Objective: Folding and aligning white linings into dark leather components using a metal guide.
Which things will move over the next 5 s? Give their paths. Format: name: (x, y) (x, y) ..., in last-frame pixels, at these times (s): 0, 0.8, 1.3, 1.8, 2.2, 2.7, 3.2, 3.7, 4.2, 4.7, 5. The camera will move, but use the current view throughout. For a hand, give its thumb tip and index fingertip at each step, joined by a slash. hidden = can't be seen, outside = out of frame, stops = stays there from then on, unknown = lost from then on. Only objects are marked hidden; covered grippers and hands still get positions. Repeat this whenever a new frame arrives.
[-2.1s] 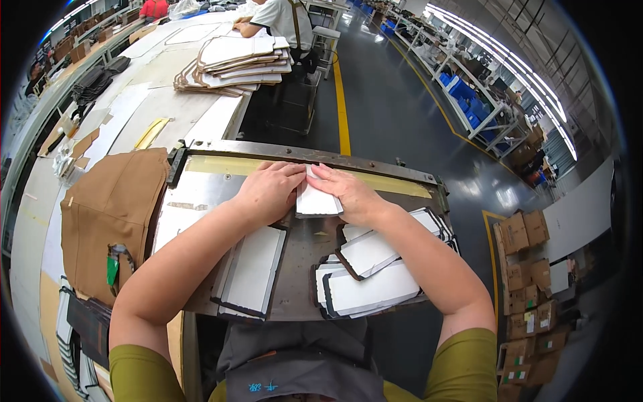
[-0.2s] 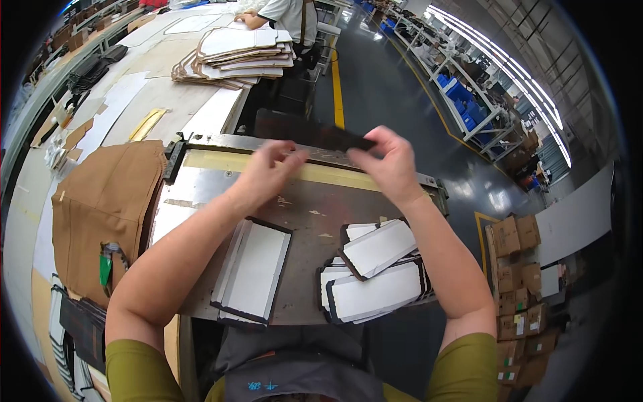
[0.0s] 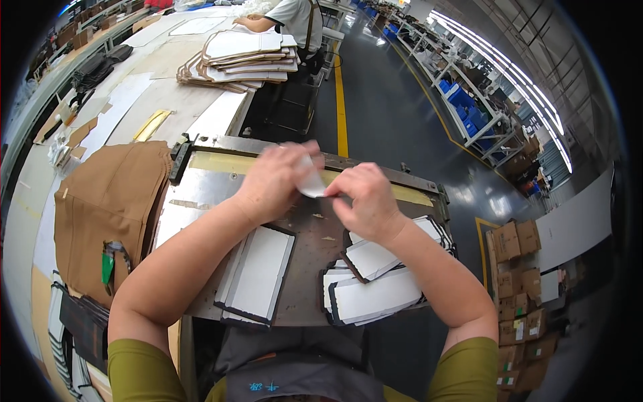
dark leather panel with white lining: (310, 179) (309, 188) (310, 190) (304, 198) (309, 209) (308, 230) (275, 282) (270, 276) stops
dark leather panel with white lining: (380, 255) (380, 255) (380, 255) (380, 255) (380, 255) (380, 255) (363, 248) (369, 239) (392, 197) (313, 163) (312, 188)
left hand: (294, 186)/(323, 163) (276, 211)/(299, 187) (277, 195)/(300, 185) (283, 200)/(301, 187) (299, 200)/(305, 193) (305, 197)/(304, 198) (288, 245)/(290, 231) (350, 240)/(346, 219) (344, 233)/(344, 221) (309, 180)/(303, 159) (287, 203)/(306, 185)
right hand: (338, 198)/(334, 197) (318, 203)/(308, 181) (322, 205)/(309, 183) (323, 205)/(308, 185) (323, 203)/(313, 184) (380, 216)/(359, 194) (376, 242)/(351, 220) (379, 250)/(365, 218) (395, 188)/(391, 186) (321, 174)/(311, 161) (323, 201)/(312, 185)

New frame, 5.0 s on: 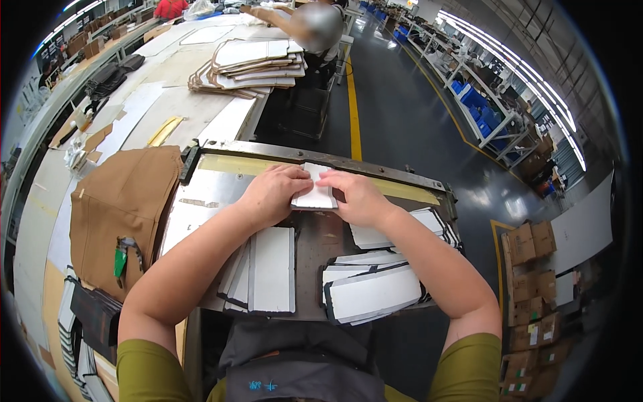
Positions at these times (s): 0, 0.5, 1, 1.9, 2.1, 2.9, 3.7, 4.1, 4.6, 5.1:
dark leather panel with white lining: (315, 188) (319, 202) (316, 205) (313, 184) (319, 189) (320, 195) (264, 267) stops
dark leather panel with white lining: (382, 231) (382, 231) (382, 231) (382, 231) (382, 231) (382, 231) (396, 230) (420, 221) (475, 178) (332, 200)
left hand: (293, 203)/(311, 185) (294, 202)/(311, 185) (293, 200)/(312, 187) (297, 197)/(316, 189) (297, 195)/(316, 188) (295, 195)/(313, 190) (242, 239)/(263, 240) (362, 243)/(371, 230) (362, 235)/(374, 231) (293, 184)/(311, 170)
right hand: (328, 201)/(318, 185) (334, 204)/(321, 183) (332, 206)/(320, 187) (324, 210)/(326, 204) (329, 213)/(321, 184) (333, 207)/(321, 187) (397, 244)/(368, 217) (412, 241)/(396, 208) (463, 165)/(472, 179) (330, 206)/(319, 195)

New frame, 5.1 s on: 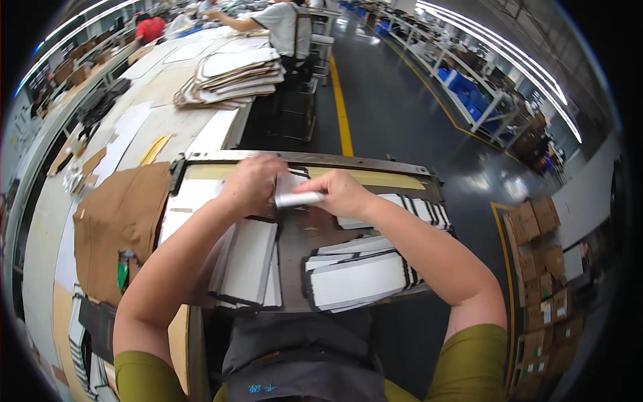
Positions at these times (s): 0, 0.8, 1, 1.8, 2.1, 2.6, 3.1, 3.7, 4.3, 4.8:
dark leather panel with white lining: (294, 191) (276, 200) (276, 205) (280, 192) (280, 195) (280, 199) (281, 153) (289, 182) (291, 189) (283, 196)
dark leather panel with white lining: hidden (349, 146) (382, 164) (344, 219) stops
left hand: (271, 184)/(286, 169) (269, 195)/(287, 174) (268, 196)/(287, 179) (267, 186)/(275, 176) (267, 186)/(275, 177) (262, 193)/(274, 182) (267, 164)/(256, 124) (267, 203)/(283, 194) (267, 192)/(280, 184) (263, 203)/(277, 191)
right hand: (307, 200)/(295, 191) (368, 136)/(377, 149) (372, 182)/(382, 169) (301, 196)/(288, 174) (301, 198)/(289, 182) (302, 198)/(291, 179) (318, 163)/(315, 160) (303, 209)/(291, 182) (309, 206)/(288, 179) (305, 201)/(295, 181)

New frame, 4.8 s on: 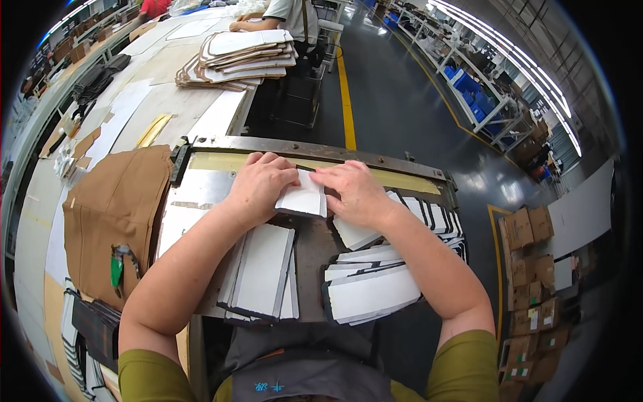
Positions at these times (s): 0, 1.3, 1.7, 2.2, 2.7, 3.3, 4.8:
dark leather panel with white lining: (302, 194) (257, 273) stops
dark leather panel with white lining: (366, 226) (337, 164) (314, 189) (315, 195) (310, 200) (299, 173) (305, 189)
left hand: (277, 198)/(293, 187) (286, 222)/(293, 196) (287, 193)/(303, 171) (283, 201)/(303, 178) (285, 198)/(303, 183) (293, 191)/(311, 175) (278, 192)/(295, 183)
right hand: (323, 199)/(314, 177) (325, 170)/(315, 155) (322, 198)/(306, 182) (321, 199)/(310, 183) (327, 192)/(320, 176) (320, 197)/(321, 193) (319, 201)/(304, 181)

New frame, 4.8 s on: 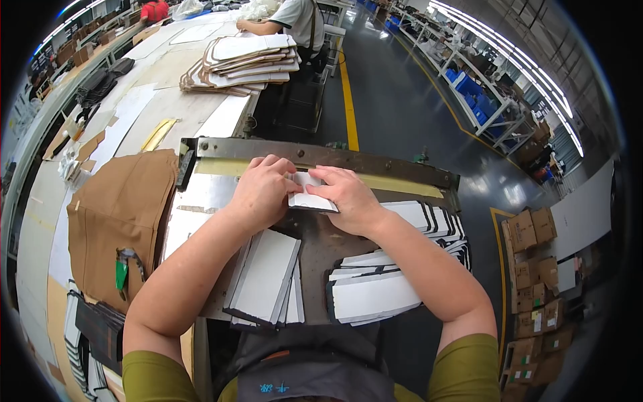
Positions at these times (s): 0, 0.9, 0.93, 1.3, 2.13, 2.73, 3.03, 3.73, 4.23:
dark leather panel with white lining: (310, 193) (267, 281) stops
dark leather panel with white lining: (396, 217) (389, 210) (388, 209) (395, 205) (468, 128) (316, 197) (322, 193) (323, 203) (327, 127)
left hand: (284, 196)/(301, 187) (289, 255)/(313, 248) (304, 256)/(327, 247) (355, 226)/(368, 201) (384, 251)/(385, 237) (291, 188)/(301, 177) (295, 191)/(306, 176) (293, 200)/(304, 187) (286, 158)/(279, 131)
right hand: (325, 205)/(310, 185) (394, 220)/(379, 203) (393, 217)/(378, 198) (383, 199)/(372, 210) (462, 127)/(463, 128) (327, 203)/(312, 185) (329, 201)/(316, 183) (330, 202)/(321, 183) (356, 157)/(362, 153)

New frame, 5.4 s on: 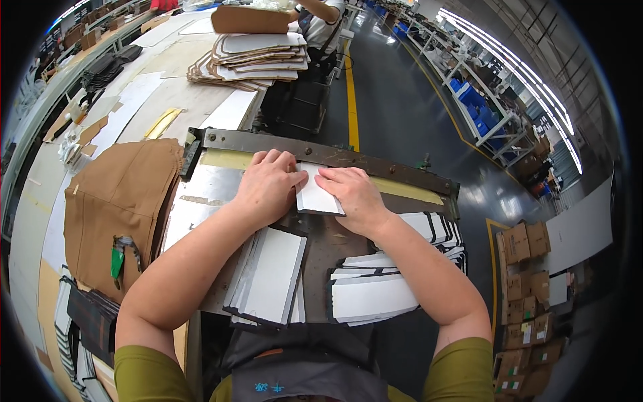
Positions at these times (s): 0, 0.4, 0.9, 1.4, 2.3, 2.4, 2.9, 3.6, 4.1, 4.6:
dark leather panel with white lining: (318, 190) (312, 198) (291, 206) (262, 272) stops
dark leather panel with white lining: (405, 228) (405, 228) (405, 228) (392, 218) (370, 135) (317, 171) (319, 196) (324, 196) (321, 205) (316, 206)
left hand: (289, 187)/(303, 179) (286, 195)/(301, 187) (276, 197)/(299, 181) (323, 248)/(347, 245) (338, 210)/(334, 195) (299, 191)/(310, 159) (295, 195)/(311, 181) (296, 193)/(311, 179) (297, 198)/(312, 188) (294, 196)/(309, 187)
right hand: (332, 204)/(318, 178) (325, 203)/(317, 183) (373, 196)/(354, 171) (401, 231)/(384, 202) (373, 131)/(368, 121) (320, 177)/(310, 166) (335, 203)/(321, 184) (331, 206)/(322, 181) (333, 207)/(320, 188) (343, 207)/(340, 173)

